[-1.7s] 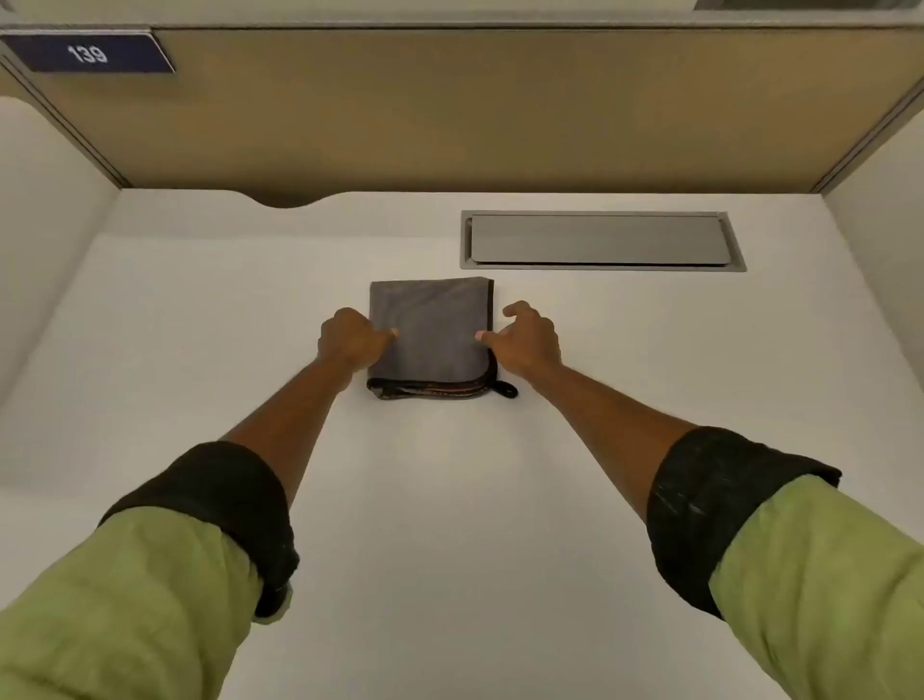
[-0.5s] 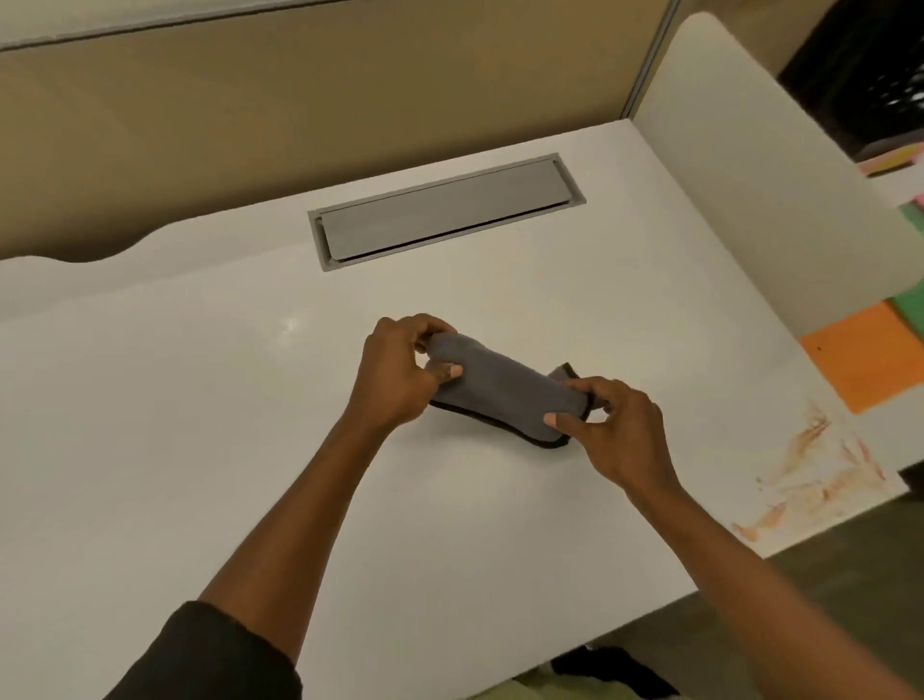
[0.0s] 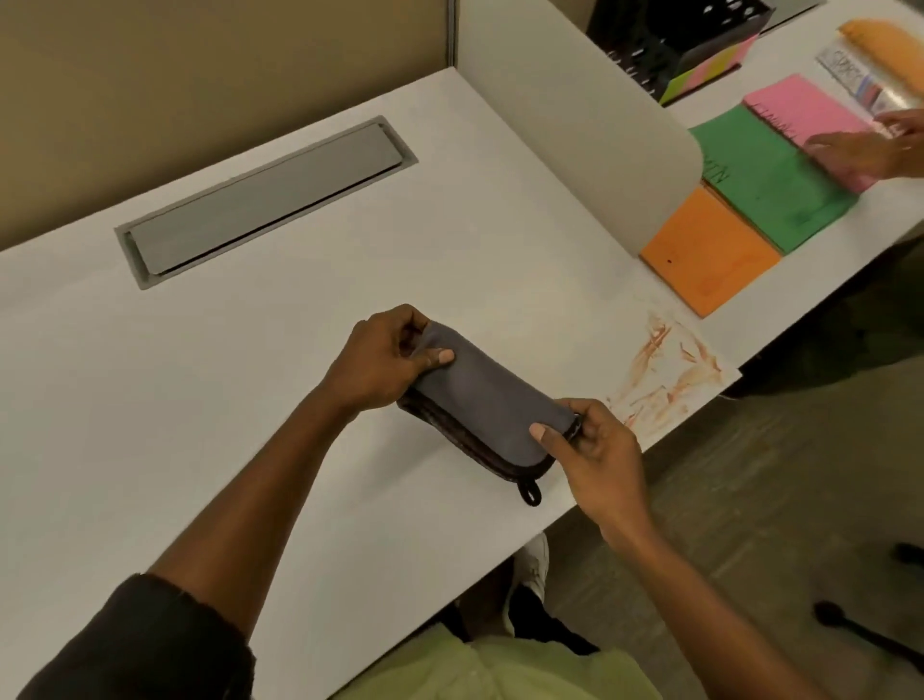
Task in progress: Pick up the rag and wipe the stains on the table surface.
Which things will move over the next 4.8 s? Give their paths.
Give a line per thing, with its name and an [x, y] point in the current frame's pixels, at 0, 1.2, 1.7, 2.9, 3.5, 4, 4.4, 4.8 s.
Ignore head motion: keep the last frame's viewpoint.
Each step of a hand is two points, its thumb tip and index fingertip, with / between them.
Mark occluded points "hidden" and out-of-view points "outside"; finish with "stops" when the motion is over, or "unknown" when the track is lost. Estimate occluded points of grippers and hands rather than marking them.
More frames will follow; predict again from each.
gray rag with black trim: [488, 406] [572, 418] [600, 401] [623, 422] [609, 394] [617, 379] [659, 324] [662, 338]
left hand: [449, 353]/[433, 335] [465, 447]/[436, 406] [483, 449]/[448, 414] [521, 451]/[488, 412] stops
right hand: [531, 430]/[550, 409] [531, 443]/[532, 386] [556, 421]/[563, 362] [592, 448]/[589, 392] [576, 414]/[578, 360] [587, 398]/[594, 330] [621, 325]/[644, 271] [630, 342]/[655, 285]

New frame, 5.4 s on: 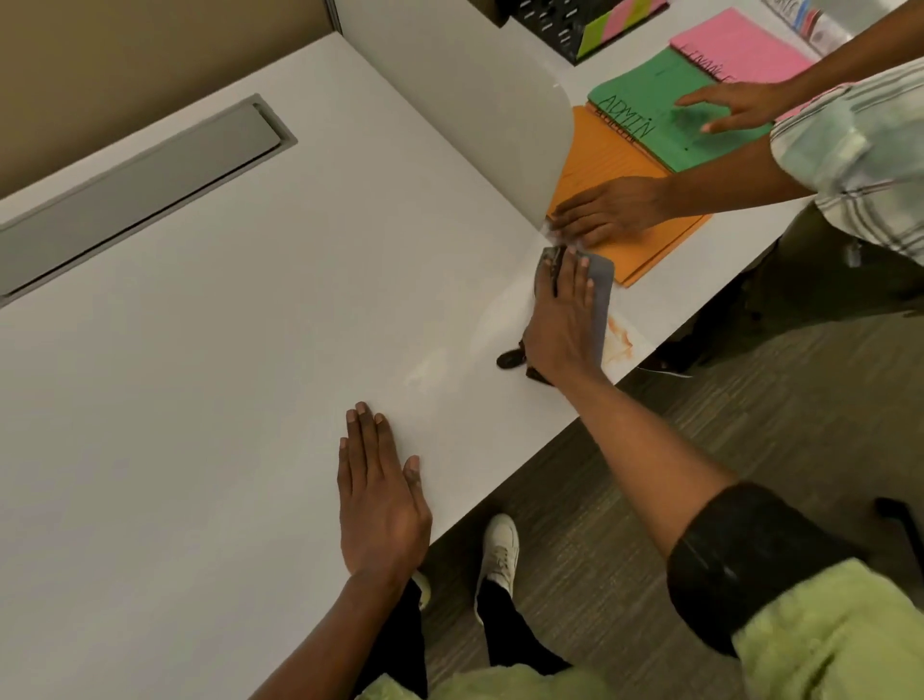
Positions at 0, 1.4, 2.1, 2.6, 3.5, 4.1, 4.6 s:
gray rag with black trim: [575, 315] [593, 329] [618, 363] [582, 396] [634, 356] [598, 344] [553, 408]
left hand: [403, 455]/[371, 415] [456, 455]/[416, 411] stops
right hand: [542, 314]/[563, 248] [556, 318]/[595, 273] [579, 354]/[624, 308] [551, 412]/[553, 343] [602, 357]/[640, 300] [577, 357]/[566, 290] [530, 436]/[516, 371]

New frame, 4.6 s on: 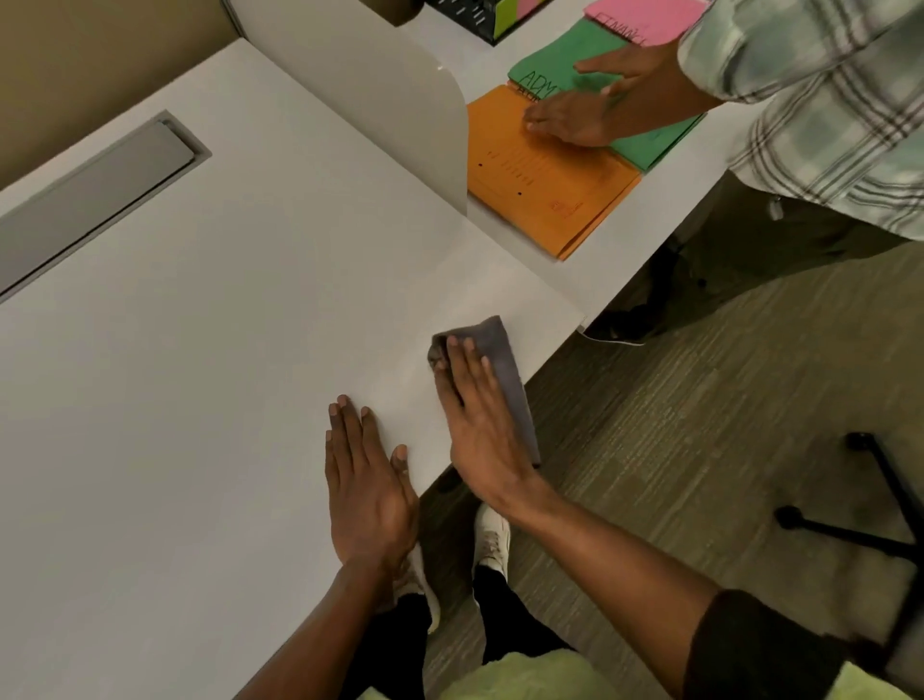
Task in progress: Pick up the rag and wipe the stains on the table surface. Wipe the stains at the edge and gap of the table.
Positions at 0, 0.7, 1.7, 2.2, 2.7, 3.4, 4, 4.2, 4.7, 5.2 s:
gray rag with black trim: [488, 387] [500, 440] [498, 449] [518, 429] [527, 411] [529, 414] [515, 434] [543, 394] [534, 410] [616, 387]
left hand: [393, 444]/[355, 408] [393, 453]/[359, 411] [459, 400]/[437, 367] [458, 412]/[441, 365] [456, 402]/[443, 361] [458, 401]/[442, 363] [452, 402]/[442, 363] [453, 399]/[442, 361] [449, 399]/[438, 361] [536, 320]/[483, 314]
right hand: [470, 417]/[447, 355] [480, 462]/[484, 396] [505, 438]/[533, 398] [515, 425]/[554, 380] [527, 407]/[566, 369] [529, 408]/[565, 368] [517, 433]/[545, 383] [547, 381]/[573, 344] [538, 408]/[560, 361] [613, 381]/[597, 329]

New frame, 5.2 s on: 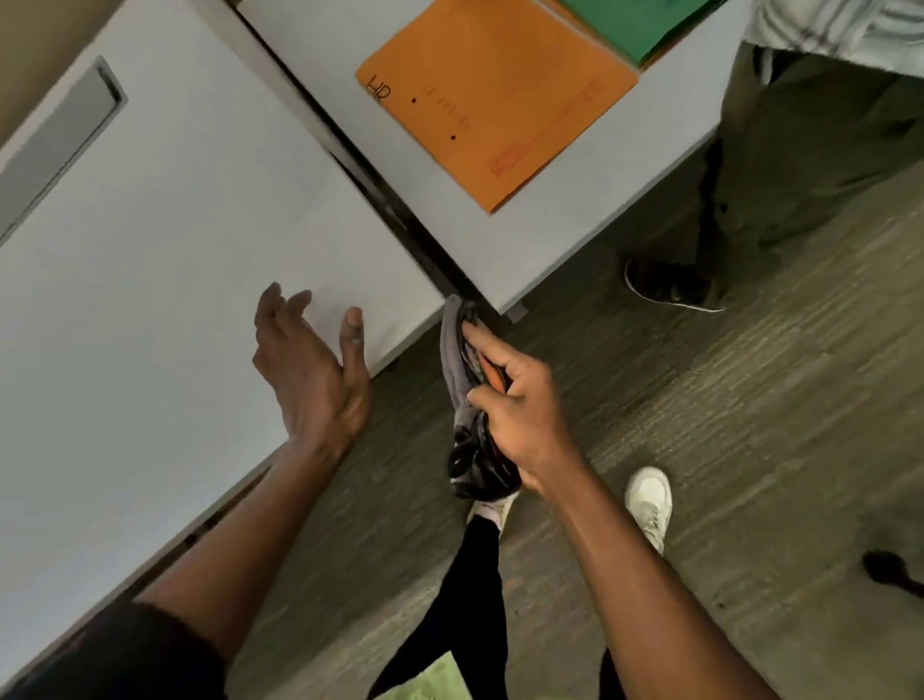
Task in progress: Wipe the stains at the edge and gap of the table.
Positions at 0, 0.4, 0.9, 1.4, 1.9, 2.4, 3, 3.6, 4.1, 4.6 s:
gray rag with black trim: [474, 401] [531, 364] [474, 335] [431, 262] [440, 281] [437, 280] [462, 239] [474, 342] [408, 237] [462, 319]
left hand: [345, 311]/[301, 296] [339, 274]/[293, 284] [341, 276]/[303, 283] [346, 274]/[323, 286] stops
right hand: [472, 394]/[464, 322] [534, 359]/[516, 296] [476, 324]/[442, 265] [429, 245]/[393, 208] [433, 255]/[403, 218] [435, 255]/[400, 227] [473, 211]/[447, 170] [447, 325]/[439, 267] [388, 203]/[370, 176] [453, 295]/[433, 260]

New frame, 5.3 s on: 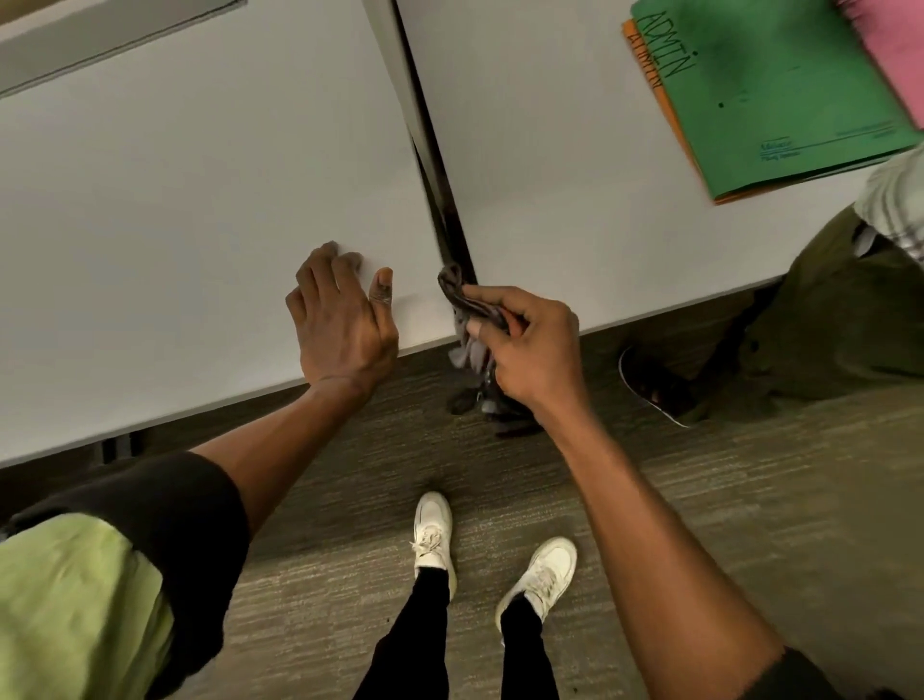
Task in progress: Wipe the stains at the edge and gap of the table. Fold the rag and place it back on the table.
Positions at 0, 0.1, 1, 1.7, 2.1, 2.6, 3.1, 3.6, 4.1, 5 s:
gray rag with black trim: [481, 354] [499, 375] [555, 469] [538, 445] [391, 496] [110, 441] outside outside outside outside
left hand: [380, 273]/[355, 266] [383, 272]/[355, 266] [499, 453]/[511, 447] [451, 453]/[439, 423] [273, 519]/[279, 455] outside outside outside outside outside
right hand: [474, 322]/[471, 285] [503, 351]/[502, 312] [592, 428]/[607, 393] [642, 395]/[642, 369] [483, 425]/[492, 391] [219, 357]/[210, 334] outside outside outside outside

